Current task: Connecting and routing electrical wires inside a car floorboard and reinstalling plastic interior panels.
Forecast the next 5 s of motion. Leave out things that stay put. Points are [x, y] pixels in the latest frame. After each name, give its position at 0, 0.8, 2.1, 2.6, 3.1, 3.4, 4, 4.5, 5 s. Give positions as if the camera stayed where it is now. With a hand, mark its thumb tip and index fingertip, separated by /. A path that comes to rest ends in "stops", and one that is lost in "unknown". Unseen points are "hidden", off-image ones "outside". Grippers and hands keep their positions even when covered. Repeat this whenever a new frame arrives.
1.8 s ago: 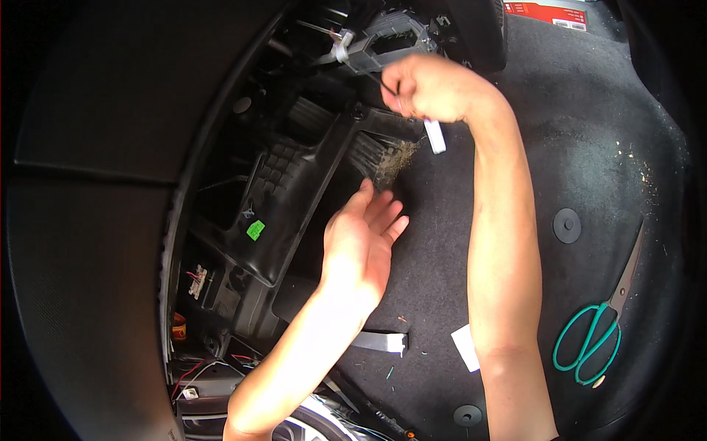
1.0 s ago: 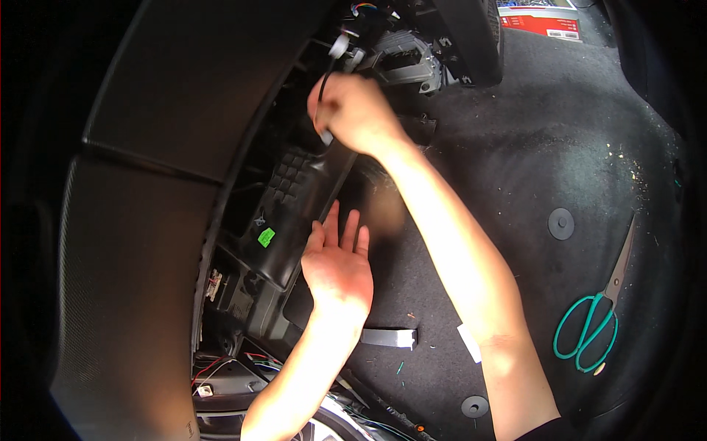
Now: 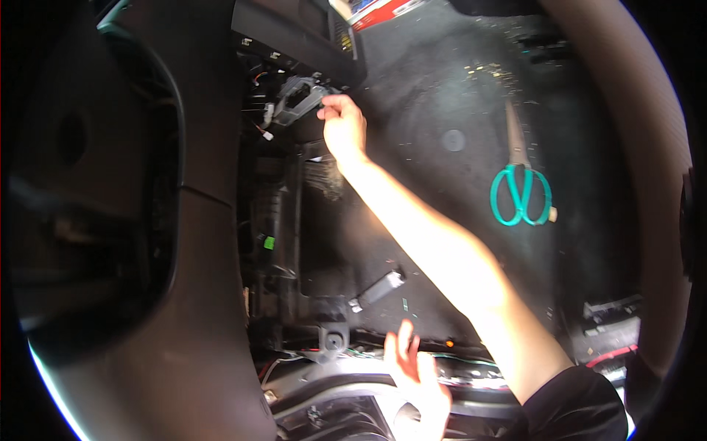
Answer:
left hand: [428, 355]/[392, 336] [509, 392]/[499, 366] unknown

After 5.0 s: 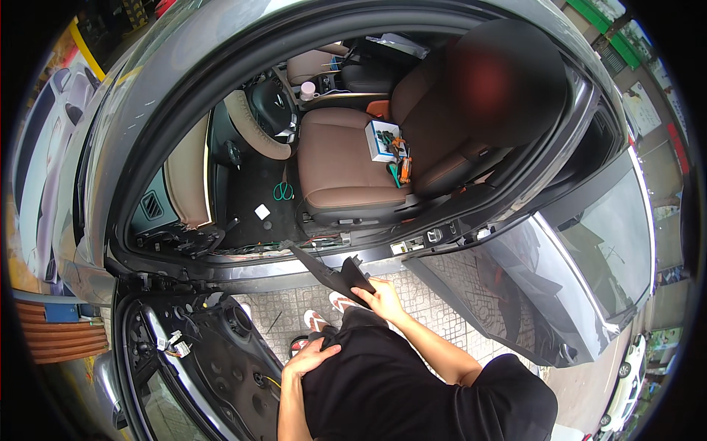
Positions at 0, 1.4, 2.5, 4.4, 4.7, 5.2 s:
flat black trim panel with vent slots: [334, 276] [344, 274] [308, 245] [246, 142] [242, 147] [245, 149]
left hand: [339, 351]/[331, 344] outside [309, 304]/[305, 295] [218, 162]/[215, 165] stops
right hand: [356, 291]/[358, 288] [385, 261]/[384, 257] [334, 258]/[336, 257] [279, 129]/[285, 123] [276, 131]/[278, 126] [272, 128]/[276, 124]

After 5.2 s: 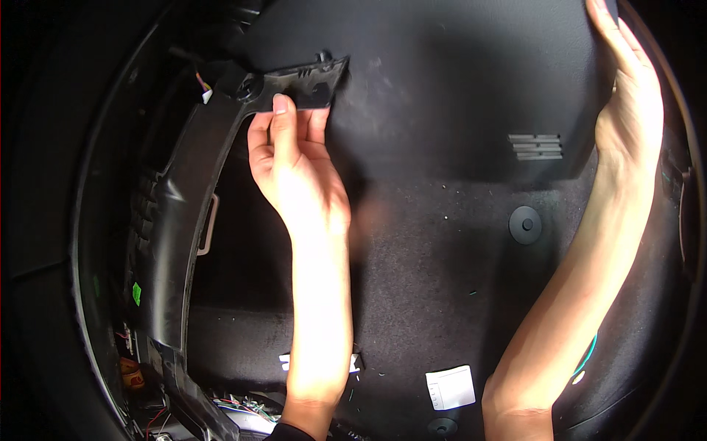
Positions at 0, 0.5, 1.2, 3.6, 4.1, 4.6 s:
flat black trim panel with vent slots: [442, 72] [387, 52] [405, 36] hidden hidden [336, 52]
black molded plastic cover with green sticker: [182, 204] [168, 203] [192, 219] [176, 202] [159, 209] [177, 209]
wire with long white connector: hidden hidden hidden [294, 145] [285, 146] [314, 158]
left hand: [277, 104]/[278, 107] [276, 109]/[264, 94] [292, 127]/[274, 112] [189, 158]/[228, 104] [177, 154]/[209, 93] [221, 150]/[243, 110]
right hand: [594, 2]/outside outside unknown

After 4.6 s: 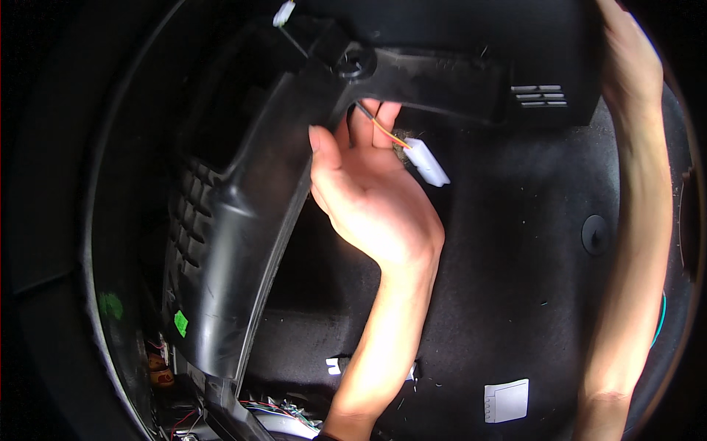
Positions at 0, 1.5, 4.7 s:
flat black trim panel with vent slots: [475, 39] [502, 61] [423, 58]
black molded plastic cover with green sticker: [237, 215] [287, 209] [268, 215]
wire with long white connector: [426, 162] [419, 161] [379, 144]
left hand: [303, 140]/[330, 90] [339, 156]/[348, 117] [296, 153]/[320, 143]

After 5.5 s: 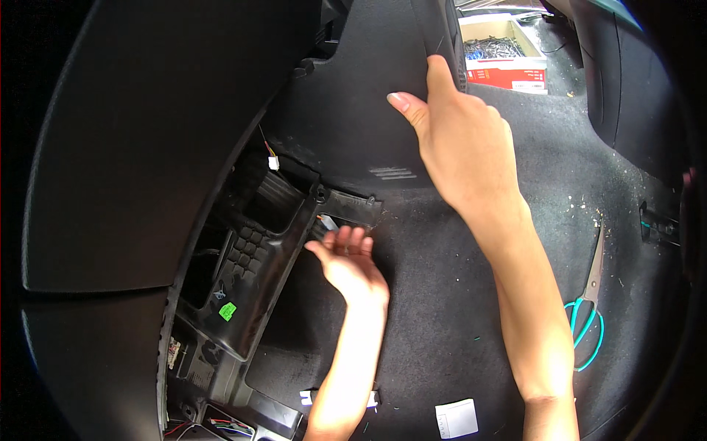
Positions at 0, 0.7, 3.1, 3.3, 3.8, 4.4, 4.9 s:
flat black trim panel with vent slots: [359, 110] [342, 85] [321, 108] [324, 110] [319, 109] [309, 109] [305, 111]
left hand: [309, 241]/[336, 227] [350, 104]/[278, 120] [290, 128]/[245, 116] [290, 128]/[247, 116] [293, 132]/[247, 119] [283, 144]/[239, 126] [283, 149]/[238, 125]
right hand: [398, 102]/[436, 94] [355, 108]/[400, 93] [371, 85]/[366, 52] [370, 90]/[354, 48] [360, 107]/[338, 42] [353, 99]/[328, 31] [355, 101]/[326, 34]

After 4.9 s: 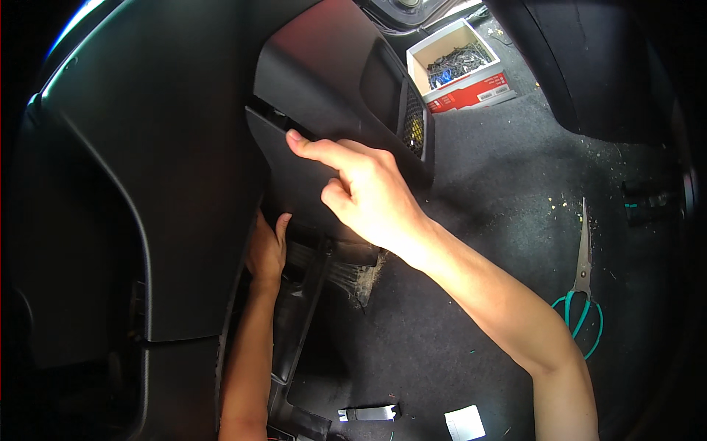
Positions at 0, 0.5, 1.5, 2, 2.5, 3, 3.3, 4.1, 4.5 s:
flat black trim panel with vent slots: [300, 187] [308, 190] [330, 181] [323, 183] [317, 175] [324, 175] [319, 173] [322, 175] [326, 165]
left hand: [291, 214]/[250, 198] [297, 217]/[252, 196] [299, 219]/[256, 201] [295, 220]/[252, 200] [364, 218]/[284, 207] [385, 211]/[302, 214] [384, 207]/[300, 210] [367, 187]/[309, 155] [371, 199]/[319, 150]
right hand: [332, 185]/[297, 142] [339, 172]/[299, 138] [302, 130]/[322, 52] [288, 123]/[309, 34] [347, 174]/[346, 71] [381, 193]/[375, 104] [376, 193]/[377, 103] [333, 170]/[375, 95] [322, 139]/[373, 80]

